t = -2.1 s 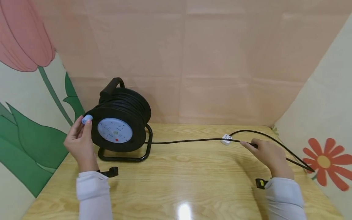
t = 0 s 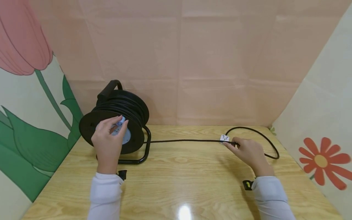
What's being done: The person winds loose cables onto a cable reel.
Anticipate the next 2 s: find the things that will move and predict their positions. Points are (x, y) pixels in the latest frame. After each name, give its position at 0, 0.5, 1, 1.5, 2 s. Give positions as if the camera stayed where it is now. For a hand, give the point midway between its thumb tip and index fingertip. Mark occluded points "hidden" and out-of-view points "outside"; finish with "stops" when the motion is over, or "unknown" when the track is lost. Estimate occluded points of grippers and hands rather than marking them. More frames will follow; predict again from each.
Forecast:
left hand: (134, 119) (140, 122) (143, 126) (147, 133) unknown

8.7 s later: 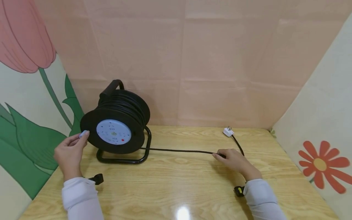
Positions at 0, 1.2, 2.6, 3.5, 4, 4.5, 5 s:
black cable with white plug: (228, 132) (229, 135) (222, 138) (211, 140) (209, 143) (181, 146) (199, 147)
left hand: (94, 134) (94, 121) (123, 117) (146, 130) (150, 135) (150, 138) (150, 140)
right hand: (225, 158) (213, 156) (196, 153) (188, 154) (187, 154) (200, 150) (208, 149)

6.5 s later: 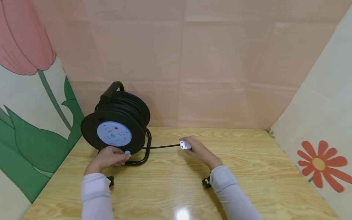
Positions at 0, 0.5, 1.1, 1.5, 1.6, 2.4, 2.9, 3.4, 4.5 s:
black cable with white plug: (185, 145) (176, 148) (166, 150) (161, 150) (160, 150) (151, 150) (141, 151) (141, 151) hidden
left hand: (137, 157) (129, 158) (118, 157) (113, 154) (112, 154) (105, 149) (102, 147) (99, 144) unknown
right hand: (191, 146) (183, 149) (175, 152) (170, 152) (169, 152) (161, 152) (163, 148) (180, 149) unknown

